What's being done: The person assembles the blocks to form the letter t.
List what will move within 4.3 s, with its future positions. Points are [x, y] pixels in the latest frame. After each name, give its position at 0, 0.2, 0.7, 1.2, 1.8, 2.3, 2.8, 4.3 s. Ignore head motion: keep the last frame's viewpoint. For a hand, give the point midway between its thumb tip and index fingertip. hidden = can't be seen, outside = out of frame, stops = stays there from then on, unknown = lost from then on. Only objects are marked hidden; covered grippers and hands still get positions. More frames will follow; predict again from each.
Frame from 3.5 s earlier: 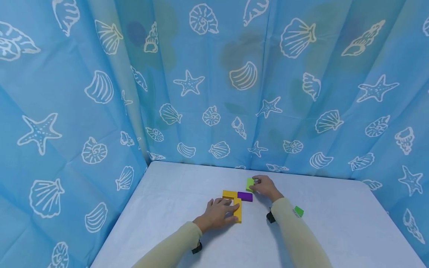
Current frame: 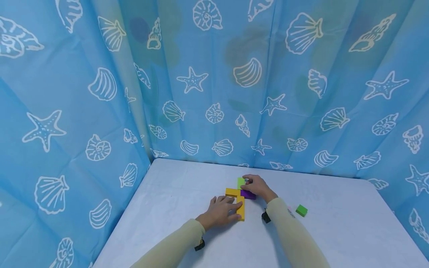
right hand: [244, 180] [244, 180] [245, 178] [251, 179] [265, 186] [279, 193] [292, 198] [301, 208]

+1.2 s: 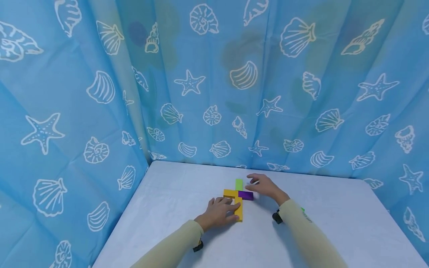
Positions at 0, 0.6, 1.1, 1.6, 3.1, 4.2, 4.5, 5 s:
green cube block: [302, 210] [302, 210] [302, 210] [302, 210] [300, 213] [282, 212] [274, 216] [261, 223]
right hand: [248, 180] [262, 187] [276, 193] [289, 199] [299, 209] [280, 210] [273, 213] [260, 219]

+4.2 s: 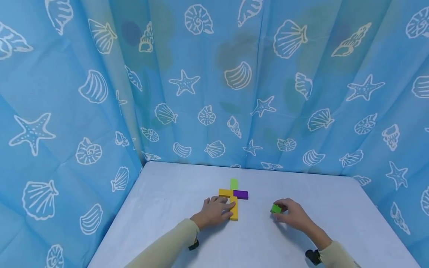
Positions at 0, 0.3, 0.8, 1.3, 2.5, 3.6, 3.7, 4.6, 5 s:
green cube block: [276, 209] [269, 213] [257, 221] [248, 226] [238, 227] stops
right hand: [275, 208] [267, 211] [255, 218] [247, 222] [240, 224] stops

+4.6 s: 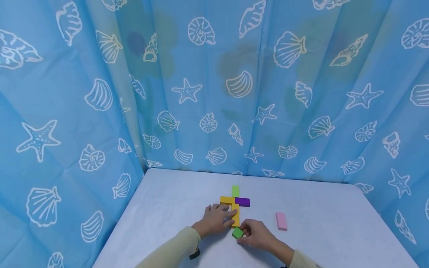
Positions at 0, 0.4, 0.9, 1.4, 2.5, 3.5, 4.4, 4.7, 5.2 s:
pink rectangular block: [282, 221] [282, 221] [282, 221] [282, 221] [282, 221] [282, 220] [282, 226] [278, 228] [268, 232]
right hand: [240, 231] [240, 231] [244, 228] [251, 225] [267, 213] [274, 214] [282, 221] [279, 225] [270, 229]

